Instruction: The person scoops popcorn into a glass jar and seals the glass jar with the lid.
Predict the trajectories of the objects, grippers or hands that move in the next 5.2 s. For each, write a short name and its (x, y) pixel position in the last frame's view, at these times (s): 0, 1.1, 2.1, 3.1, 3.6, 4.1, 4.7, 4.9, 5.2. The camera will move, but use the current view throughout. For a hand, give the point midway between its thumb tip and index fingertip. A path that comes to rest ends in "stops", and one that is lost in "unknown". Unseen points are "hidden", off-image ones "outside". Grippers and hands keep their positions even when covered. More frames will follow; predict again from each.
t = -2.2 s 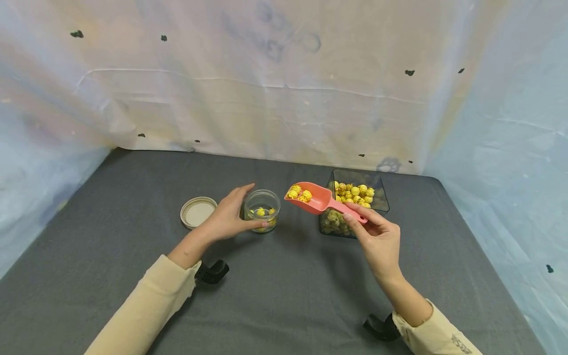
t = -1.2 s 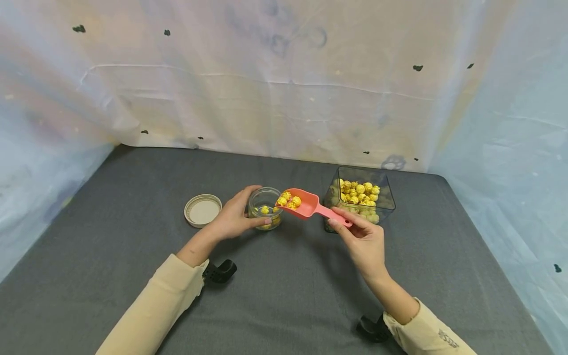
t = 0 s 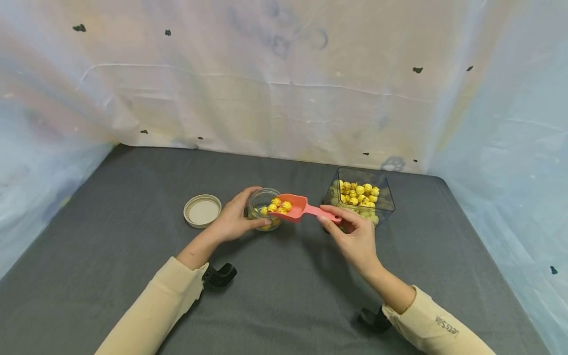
pink plastic scoop: (300, 208) (296, 204) (298, 209) (299, 210) (301, 207) (309, 203) (328, 196) (336, 192) (347, 188)
right hand: (318, 214) (312, 207) (318, 218) (317, 225) (322, 222) (330, 217) (351, 212) (359, 210) (370, 207)

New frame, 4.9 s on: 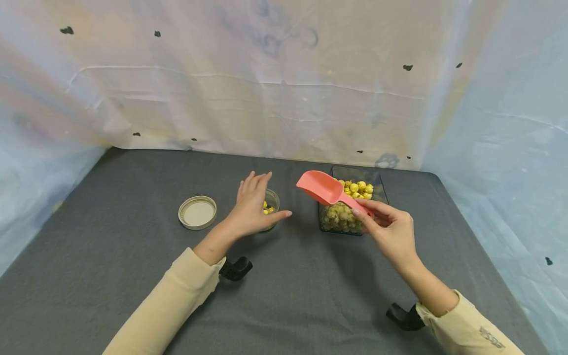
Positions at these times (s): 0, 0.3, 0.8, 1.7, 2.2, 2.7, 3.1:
pink plastic scoop: (329, 190) (340, 187) (354, 184) (386, 181) (396, 182) stops
left hand: (277, 193) (284, 191) (298, 190) (325, 184) (336, 185) unknown
right hand: (353, 208) (363, 204) (377, 203) (408, 200) (417, 199) (420, 198) (417, 195)

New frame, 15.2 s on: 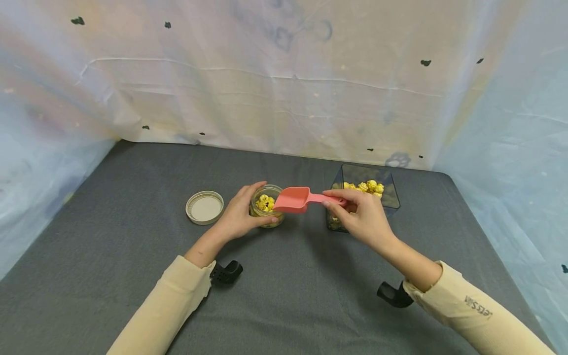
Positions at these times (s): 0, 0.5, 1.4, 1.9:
pink plastic scoop: (303, 199) (305, 203) (308, 199) (329, 188)
right hand: (321, 200) (325, 210) (329, 209) (353, 200)

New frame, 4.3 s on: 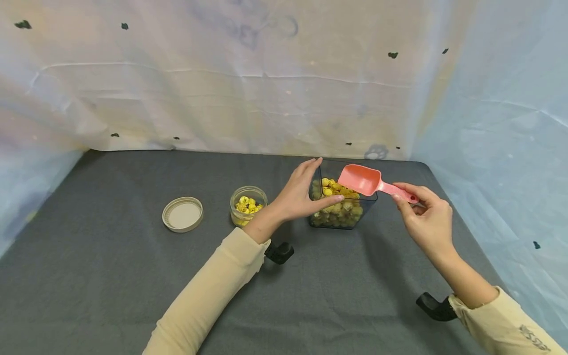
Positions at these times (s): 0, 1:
right hand: (390, 191) (393, 175)

